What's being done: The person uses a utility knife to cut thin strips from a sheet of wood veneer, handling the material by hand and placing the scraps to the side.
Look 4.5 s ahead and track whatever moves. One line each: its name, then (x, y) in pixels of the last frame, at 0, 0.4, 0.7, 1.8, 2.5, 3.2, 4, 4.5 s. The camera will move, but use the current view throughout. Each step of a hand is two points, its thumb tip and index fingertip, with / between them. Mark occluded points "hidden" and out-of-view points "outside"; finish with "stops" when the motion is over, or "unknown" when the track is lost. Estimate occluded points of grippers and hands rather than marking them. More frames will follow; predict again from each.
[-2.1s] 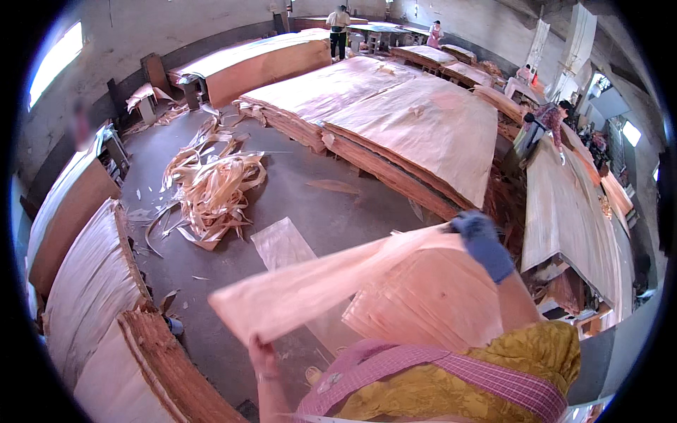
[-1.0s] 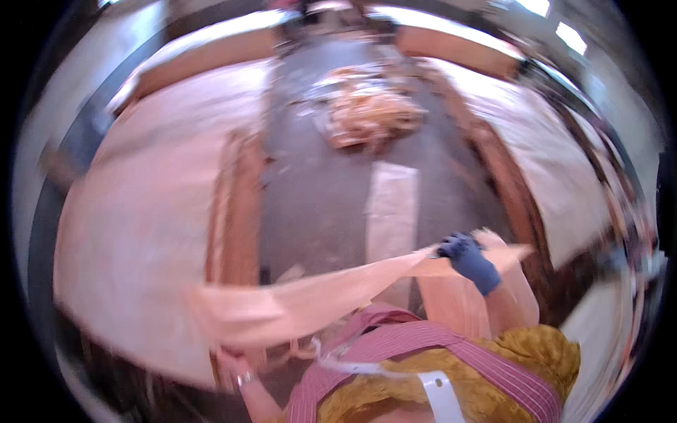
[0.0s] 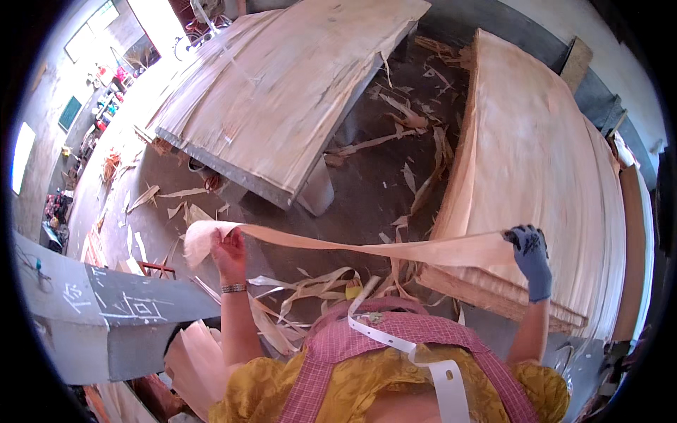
long pinkish wood veneer sheet: (365, 250) (350, 205) (343, 170) (337, 130) (337, 150) (345, 147) (342, 125) (342, 125)
utility knife: hidden hidden hidden hidden hidden hidden (298, 139) (300, 153)
left hand: (215, 230)/(222, 229) (205, 169)/(211, 169) (222, 130)/(226, 131) (307, 134)/(311, 138) (323, 140)/(331, 140) (328, 110)/(310, 114) (311, 130)/(306, 141) (311, 137)/(290, 152)
right hand: (517, 240)/(513, 239) (482, 139)/(476, 140) (438, 81)/(434, 81) (392, 37)/(384, 37) (399, 51)/(391, 50) (375, 59)/(364, 55) (303, 129)/(297, 134) (305, 148)/(301, 152)

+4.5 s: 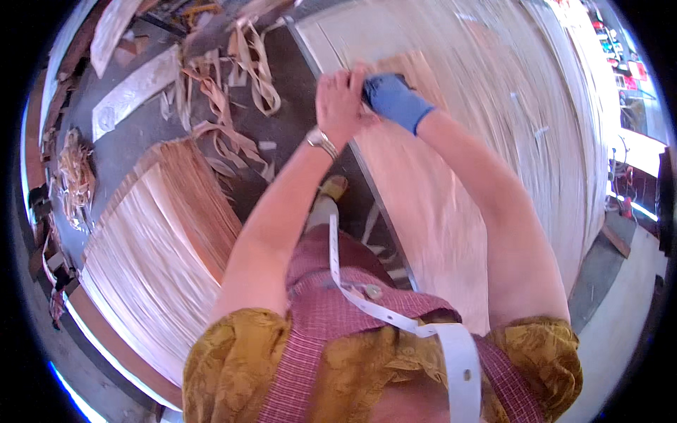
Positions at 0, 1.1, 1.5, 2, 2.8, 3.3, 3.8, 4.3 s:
utility knife: (366, 90) (461, 286) (425, 330) (474, 291) (515, 358) (481, 329) (459, 293) (454, 313)
white perforated paper tape: (407, 324) (407, 324) (407, 324) (407, 324) (407, 324) (424, 337) (428, 286) (430, 297)
left hand: (371, 115)/(358, 63) (442, 275)/(466, 260) (441, 278)/(467, 265) (443, 278)/(469, 252) (435, 277)/(457, 245) (436, 274)/(460, 247) (438, 279)/(457, 277) (439, 282)/(457, 276)
right hand: (369, 102)/(367, 94) (457, 297)/(461, 292) (418, 338)/(427, 333) (469, 298)/(477, 294) (502, 350)/(505, 337) (464, 336)/(462, 328) (454, 295)/(449, 292) (445, 320)/(439, 315)

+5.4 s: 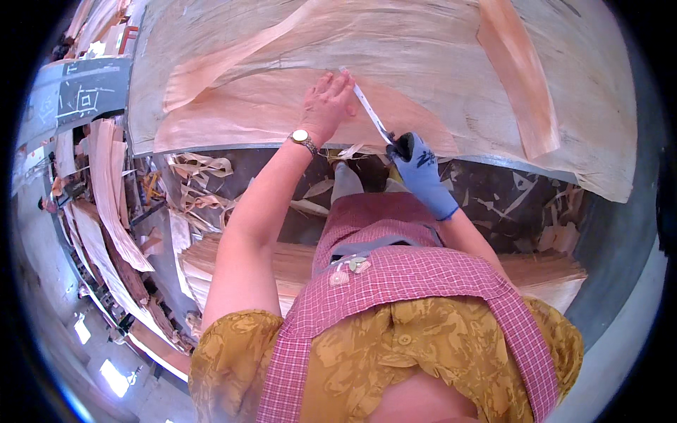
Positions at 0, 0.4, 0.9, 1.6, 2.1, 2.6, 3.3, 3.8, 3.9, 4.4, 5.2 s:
utility knife: (396, 144) (443, 133) (457, 163) (373, 182) (218, 134) (190, 114) (219, 97) (168, 124) (170, 125) (178, 160) (384, 109)
white perforated paper tape: (370, 111) (414, 116) (439, 141) (356, 175) (212, 136) (181, 119) (208, 103) (186, 151) (186, 151) (173, 159) (254, 154)
left hand: (350, 109)/(352, 83) (349, 108)/(351, 81) (423, 156)/(441, 130) (245, 96)/(240, 89) (200, 148)/(180, 126) (181, 137)/(175, 120) (204, 119)/(202, 102) (165, 148)/(155, 140) (170, 148)/(156, 137) (177, 148)/(169, 134) (345, 23)/(334, 9)
right hand: (390, 151)/(401, 144) (433, 138)/(435, 138) (445, 170)/(438, 171) (363, 196)/(362, 187) (210, 145)/(215, 144) (186, 125)/(190, 127) (215, 104)/(221, 106) (168, 133)/(174, 121) (172, 133)/(178, 117) (182, 164)/(183, 155) (378, 116)/(383, 105)

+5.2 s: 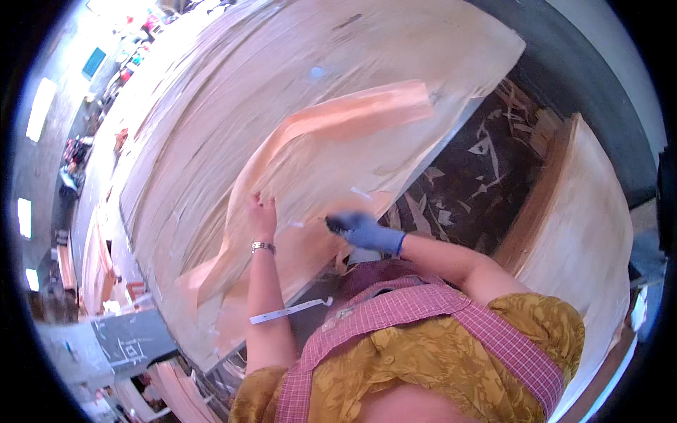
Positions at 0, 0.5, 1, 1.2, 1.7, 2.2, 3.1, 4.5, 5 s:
long pinkish wood veneer sheet: (277, 137) (303, 127) (359, 100) (360, 77) (399, 91) stops
utility knife: (332, 223) (367, 137) (402, 78) (463, 103) (486, 105) (499, 94) (472, 62) (459, 113) (436, 126)
white perforated paper tape: (288, 311) (283, 246) (351, 221) (397, 192) (473, 192) (513, 195) (562, 179) (482, 231) (500, 246)
thin pale veneer strip: hidden hidden hidden (487, 40) (487, 40) (500, 59) (535, 45) (453, 133) (464, 126)
left hand: (271, 197)/(259, 193) (291, 150)/(269, 137) (335, 122)/(335, 110) (352, 93)/(345, 94) (451, 121)/(444, 121) (473, 107)/(475, 113) (495, 131)/(476, 125) (382, 210)/(380, 209) (396, 208)/(391, 208)
right hand: (333, 230)/(330, 221) (377, 136)/(376, 131) (414, 75)/(403, 62) (465, 105)/(461, 93) (493, 110)/(487, 105) (505, 94)/(496, 91) (473, 61)/(467, 54) (464, 115)/(454, 109) (446, 131)/(436, 127)

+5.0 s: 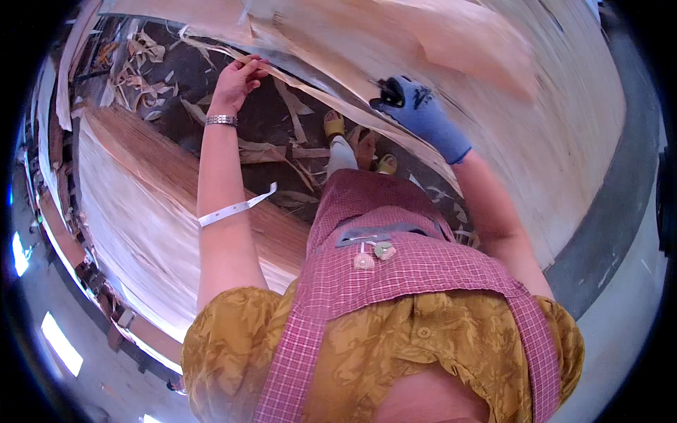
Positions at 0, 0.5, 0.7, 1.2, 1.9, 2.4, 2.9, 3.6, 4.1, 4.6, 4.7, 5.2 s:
utility knife: (386, 89) (360, 76) (355, 58) (342, 60) (317, 53) (333, 66) (282, 145) (284, 179) (311, 50) (323, 48) (327, 46) (352, 41)
white perforated paper tape: (238, 208) (259, 182) (266, 184) (255, 199) (268, 204) (287, 196) (283, 177) (268, 197) (294, 70) (364, 101) (365, 103) (336, 66)
thin pale veneer strip: (344, 108) (346, 110) (346, 110) (338, 106) (346, 105) (352, 107) (346, 98) (346, 100) (360, 100) (365, 109) (364, 109) (383, 119)
left hand: (254, 60)/(258, 56) (278, 46)/(269, 62) (275, 51)/(268, 63) (264, 60)/(265, 57) (288, 61)/(288, 65) (283, 61)/(271, 65) (294, 57)/(278, 67) (296, 63)/(267, 70) (299, 58)/(276, 65) (294, 58)/(272, 69) (290, 59)/(271, 69) (335, 89)/(319, 63)
right hand: (377, 104)/(388, 92) (356, 89)/(369, 77) (347, 76)/(363, 59) (333, 76)/(346, 62) (313, 71)/(326, 61) (327, 86)/(340, 70) (282, 170)/(274, 156) (297, 195)/(288, 186) (307, 67)/(321, 65) (315, 68)/(339, 47) (318, 65)/(343, 45) (348, 67)/(358, 69)

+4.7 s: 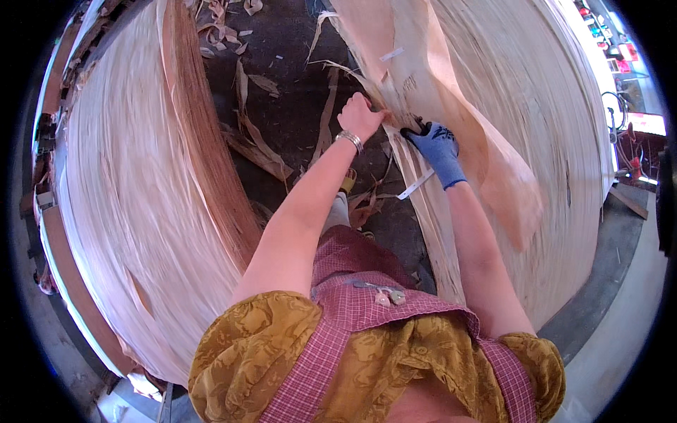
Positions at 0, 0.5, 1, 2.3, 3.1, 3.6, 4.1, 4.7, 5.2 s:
long pinkish wood veneer sheet: (476, 122) (476, 122) (476, 122) (476, 122) (476, 122) (476, 122) (497, 108) (475, 123) (494, 142)
utility knife: (419, 124) (441, 135) (439, 199) (419, 166) (409, 164) (376, 153) (491, 188) (506, 191) (519, 195)
white perforated paper tape: (415, 185) (418, 144) hidden (401, 217) (371, 187) (341, 158) (349, 113) (374, 199) (363, 131)
thin pale veneer strip: (415, 190) (422, 206) (422, 206) hidden hidden hidden hidden hidden hidden
left hand: (387, 112)/(366, 106) (403, 160)/(410, 134) (410, 159)/(412, 135) (371, 115)/(371, 119) (338, 123)/(325, 123) (405, 60)/(386, 52) (441, 40)/(432, 39) (488, 188)/(487, 193) (442, 52)/(448, 62)
right hand: (405, 133)/(427, 132) (425, 151)/(428, 158) (429, 207)/(443, 205) (403, 174)/(400, 174) (395, 166)/(393, 168) (370, 172)/(389, 156) (488, 199)/(511, 180) (511, 238)/(536, 218) (510, 207)/(504, 202)

